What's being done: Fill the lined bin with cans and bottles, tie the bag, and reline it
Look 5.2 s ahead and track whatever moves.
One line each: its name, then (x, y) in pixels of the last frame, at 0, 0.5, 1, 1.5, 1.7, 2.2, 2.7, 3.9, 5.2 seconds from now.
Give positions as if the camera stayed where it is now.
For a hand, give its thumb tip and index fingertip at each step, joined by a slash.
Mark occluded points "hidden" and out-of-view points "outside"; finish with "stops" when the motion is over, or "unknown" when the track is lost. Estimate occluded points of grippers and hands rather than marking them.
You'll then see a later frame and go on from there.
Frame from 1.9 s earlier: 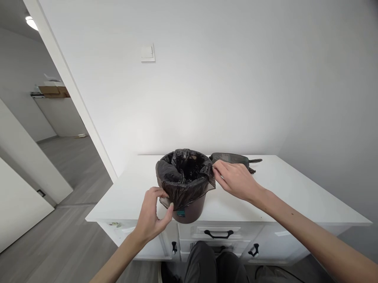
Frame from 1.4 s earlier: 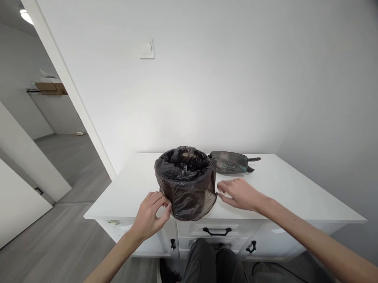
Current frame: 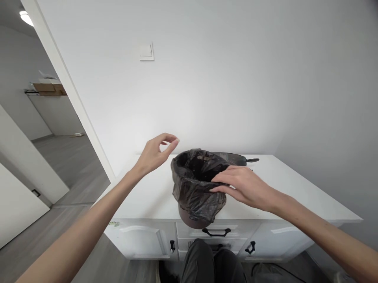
small brown waste bin: (198, 200) (262, 189) (268, 183) stops
black bin liner: (200, 179) (269, 171) (277, 170) stops
translucent black garbage bag: (232, 160) (232, 160) (232, 160) (232, 160) (232, 160) (232, 160) (232, 160) (232, 160) (219, 152)
left hand: (179, 141)/(179, 143) (162, 188)/(159, 185) (162, 193)/(159, 187) stops
right hand: (210, 188)/(210, 189) (278, 177)/(271, 171) (260, 184)/(256, 171) (216, 197)/(215, 188) (215, 198)/(215, 188) (216, 197)/(215, 187) (215, 196)/(215, 186) (216, 197)/(215, 188) (225, 171)/(236, 163)

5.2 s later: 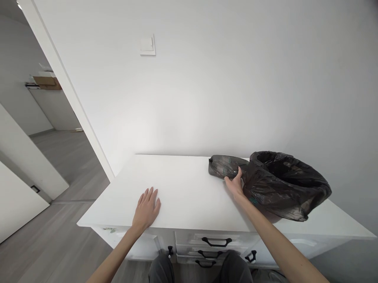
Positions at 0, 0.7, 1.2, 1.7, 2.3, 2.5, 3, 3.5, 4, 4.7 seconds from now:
translucent black garbage bag: (227, 167) (218, 169) (211, 173) (211, 176) (208, 201) (218, 208) (221, 219) (214, 205) (207, 198) (193, 191)
left hand: (158, 200)/(157, 191) (159, 200)/(158, 191) (158, 201)/(158, 191) (158, 201)/(158, 192) (196, 202)/(197, 193) (202, 219)/(197, 206) (207, 210)/(205, 205) (195, 195)/(192, 192) (182, 175)/(184, 168) (163, 170)/(160, 163)
right hand: (228, 177)/(240, 168) (224, 191)/(226, 178) (222, 193)/(221, 187) (214, 189)/(215, 186) (210, 198)/(214, 203) (220, 196)/(224, 203) (230, 181)/(238, 190) (221, 178)/(226, 172) (220, 170)/(219, 159) (222, 173)/(214, 164)

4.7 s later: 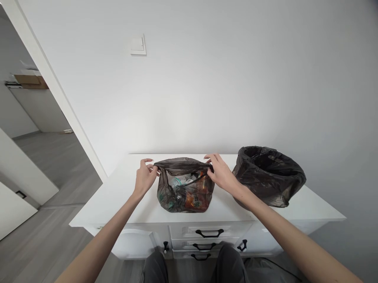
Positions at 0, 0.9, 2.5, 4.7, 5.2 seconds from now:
translucent black garbage bag: (185, 186) (190, 186) (188, 182) (176, 187) (176, 187)
clear bottle with teal cap: hidden hidden (154, 190) (122, 168) (122, 168)
clear bottle with teal cap: hidden hidden (169, 195) (147, 208) (124, 187)
left hand: (156, 167)/(153, 161) (169, 194)/(165, 184) (157, 186)/(155, 187) (153, 226)/(152, 193) unknown
right hand: (212, 168)/(204, 160) (200, 208)/(188, 195) (164, 203)/(161, 196) (157, 202)/(156, 193) (183, 227)/(174, 218)

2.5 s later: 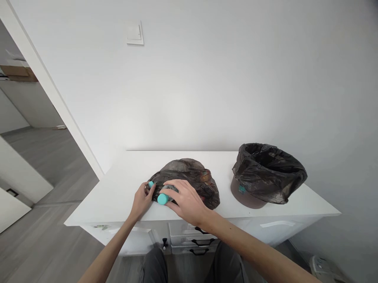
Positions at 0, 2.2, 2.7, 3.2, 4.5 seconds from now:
translucent black garbage bag: (188, 180) (177, 186) (177, 186) (177, 186) (187, 187)
clear bottle with teal cap: (152, 188) (119, 166) stops
clear bottle with teal cap: (169, 194) (148, 209) (122, 187) (108, 175) (108, 175)
left hand: (155, 184)/(153, 185) (153, 227)/(151, 191) unknown
right hand: (164, 201)/(160, 195) (158, 202)/(155, 192) (185, 226)/(174, 217) (202, 223)/(189, 215) (214, 214)/(206, 195)

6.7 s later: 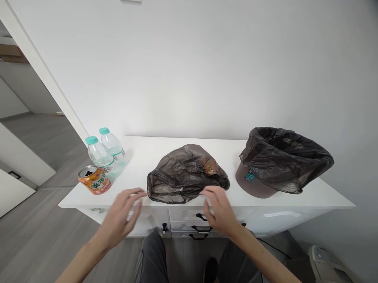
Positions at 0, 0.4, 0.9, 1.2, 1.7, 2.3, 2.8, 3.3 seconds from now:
translucent black garbage bag: (187, 175) (188, 170) (188, 167) (186, 168) (181, 172) (186, 177) stops
slim orange soda can: (209, 166) (209, 166) (208, 166) (204, 170) (188, 196) (119, 183) (128, 172) (123, 168)
right hand: (209, 202)/(203, 189) (184, 182)/(182, 170) (203, 168)/(210, 161) (201, 172)/(209, 166) (187, 204)/(190, 183) (203, 182)/(204, 170) stops

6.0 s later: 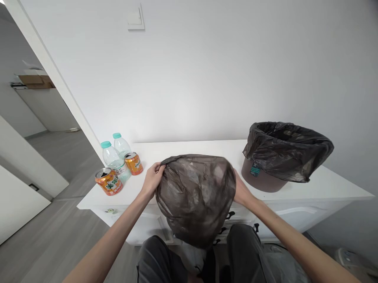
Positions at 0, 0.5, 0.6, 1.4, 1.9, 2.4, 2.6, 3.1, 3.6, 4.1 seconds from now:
translucent black garbage bag: (196, 197) (183, 186) (182, 188) (188, 186) (192, 186) (189, 189) (193, 187) (195, 179) (189, 175) (185, 182)
left hand: (168, 164)/(168, 164) (161, 172)/(159, 162) (168, 184)/(171, 174) (176, 189)/(178, 179) (164, 208)/(175, 202) (153, 211)/(165, 203) (155, 202)/(161, 198) (168, 191)/(172, 176) (162, 198)/(166, 182) (143, 211)/(156, 196)

